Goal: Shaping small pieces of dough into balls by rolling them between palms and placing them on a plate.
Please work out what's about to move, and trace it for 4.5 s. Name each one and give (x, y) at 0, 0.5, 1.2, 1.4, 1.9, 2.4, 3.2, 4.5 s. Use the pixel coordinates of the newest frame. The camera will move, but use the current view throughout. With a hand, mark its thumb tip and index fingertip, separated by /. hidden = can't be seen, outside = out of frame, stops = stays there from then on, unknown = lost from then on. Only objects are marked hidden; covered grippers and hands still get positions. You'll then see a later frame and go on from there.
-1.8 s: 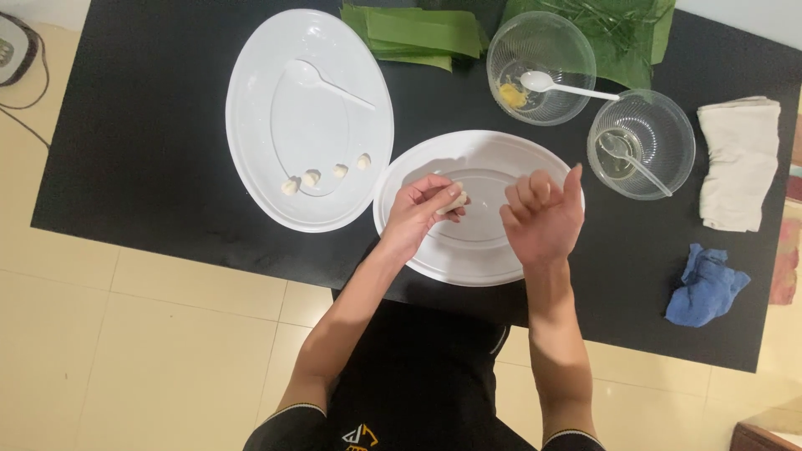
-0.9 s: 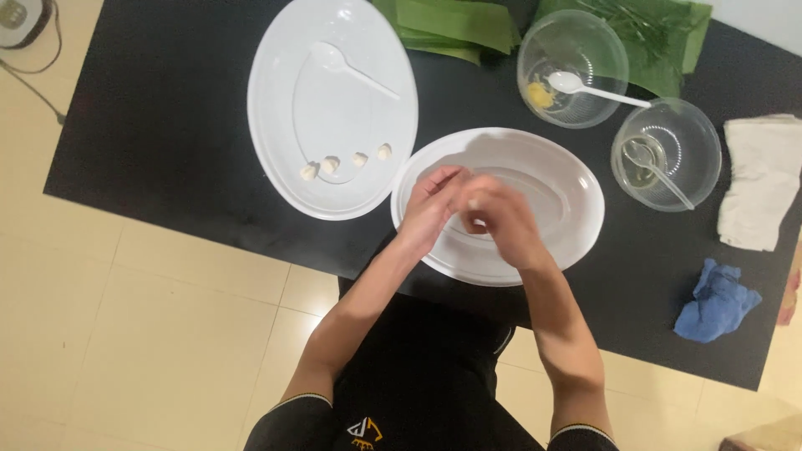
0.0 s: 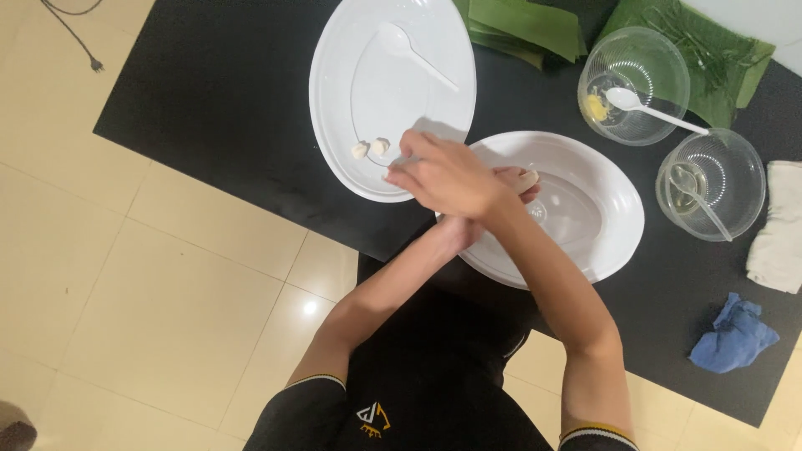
white dough piece: (526, 182) (533, 185) (547, 190) (556, 196) (549, 208) (525, 185) stops
left hand: (513, 172)/(515, 171) (525, 179)/(523, 156) (559, 193)/(560, 172) (573, 199)/(570, 186) (563, 214)/(564, 206) (536, 177)/(536, 176) stops
right hand: (391, 179)/(411, 178) (506, 125)/(505, 118) (556, 197)/(560, 182) (562, 202)/(568, 188) (561, 210)/(567, 206) (610, 194)/(603, 185) (626, 192)/(598, 196) (626, 193)/(612, 180)

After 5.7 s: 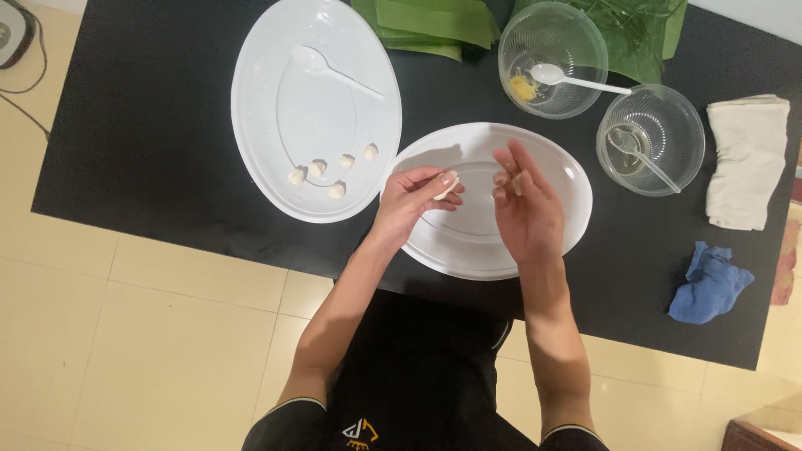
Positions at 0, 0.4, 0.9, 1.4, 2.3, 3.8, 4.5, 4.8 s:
small white dough ball: (518, 184) (509, 186) (498, 189) (487, 192) (367, 168) (363, 181) stops
white dough piece: (447, 187) (447, 186) (445, 186) (445, 187) hidden (465, 193) (469, 206) (465, 201)
left hand: (453, 175)/(458, 174) (453, 174)/(457, 174) (451, 176)/(456, 174) (452, 178)/(455, 175) (455, 214)/(459, 227) (466, 198)/(468, 168) (478, 213)/(483, 188) (463, 201)/(469, 184)
right hand: (525, 177)/(514, 146) (567, 171)/(539, 209) (525, 182)/(513, 169) (473, 208)/(465, 172) (370, 175)/(352, 143) (464, 219)/(456, 175) (475, 215)/(475, 209) (494, 198)/(499, 186)

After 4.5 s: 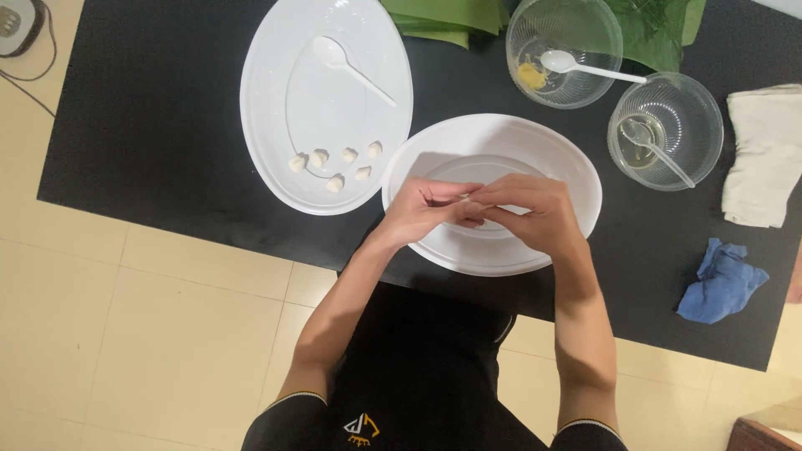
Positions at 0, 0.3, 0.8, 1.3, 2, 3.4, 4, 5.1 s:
small white dough ball: hidden (502, 188) (509, 179) (516, 171) hidden (311, 187) hidden (306, 186)
white dough piece: (469, 200) (464, 195) (459, 185) (457, 182) (456, 180) hidden hidden (452, 184)
left hand: (477, 208)/(484, 182) (463, 195)/(469, 177) (461, 182)/(464, 170) (459, 179)/(463, 170) (459, 176)/(463, 169) (451, 186)/(464, 176) (445, 192)/(452, 186) (452, 183)/(455, 168)
right hand: (474, 210)/(474, 204) (495, 192)/(499, 180) (566, 165)/(544, 206) (528, 166)/(512, 145) (533, 163)/(516, 159) (309, 193)/(288, 180) (294, 192)/(297, 188) (447, 203)/(445, 170)

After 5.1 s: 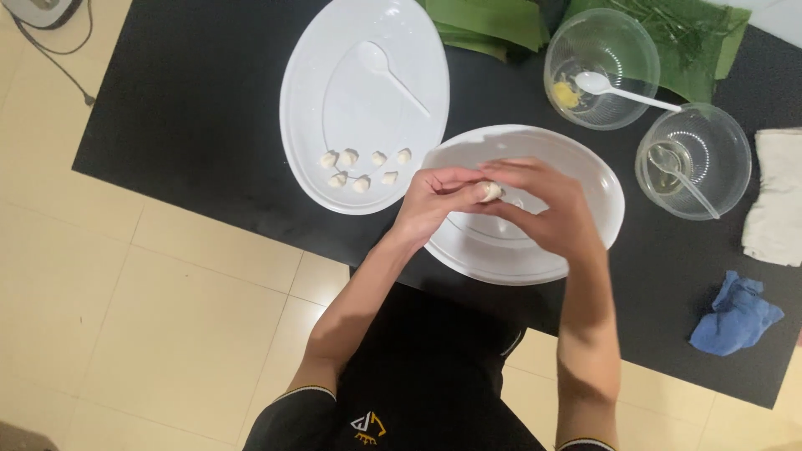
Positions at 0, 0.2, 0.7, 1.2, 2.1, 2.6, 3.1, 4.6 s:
white dough piece: (491, 190) (501, 195) (517, 213) (521, 213) (498, 215) (486, 215) hidden (491, 239)
left hand: (491, 190)/(493, 176) (500, 195)/(504, 181) (516, 207)/(525, 207) (518, 208)/(522, 205) (511, 194)/(522, 216) (472, 161)/(525, 179) (474, 171)/(502, 133) (443, 197)/(500, 129)
right hand: (486, 208)/(489, 176) (493, 203)/(495, 180) (499, 213)/(503, 199) (504, 208)/(503, 201) (494, 213)/(496, 190) (472, 214)/(485, 174) (525, 260)/(506, 164) (506, 202)/(568, 156)

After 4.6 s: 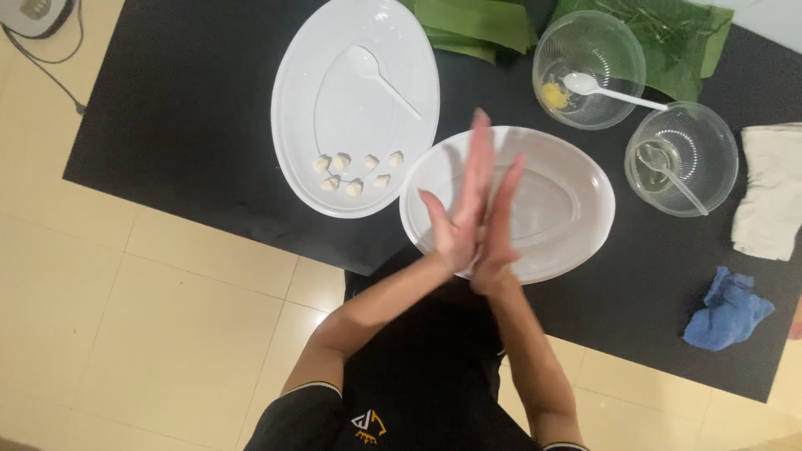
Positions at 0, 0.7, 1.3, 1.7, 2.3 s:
white dough piece: (480, 234) (477, 228) (352, 176) (283, 147) (301, 143)
left hand: (430, 194)/(485, 125) (437, 187)/(479, 120) (377, 199)/(397, 210) (287, 151)/(281, 126) (301, 141)/(299, 132)
right hand: (494, 197)/(554, 150) (550, 246)/(590, 154) (587, 279)/(590, 204) (566, 290)/(567, 229) (552, 276)/(558, 227)

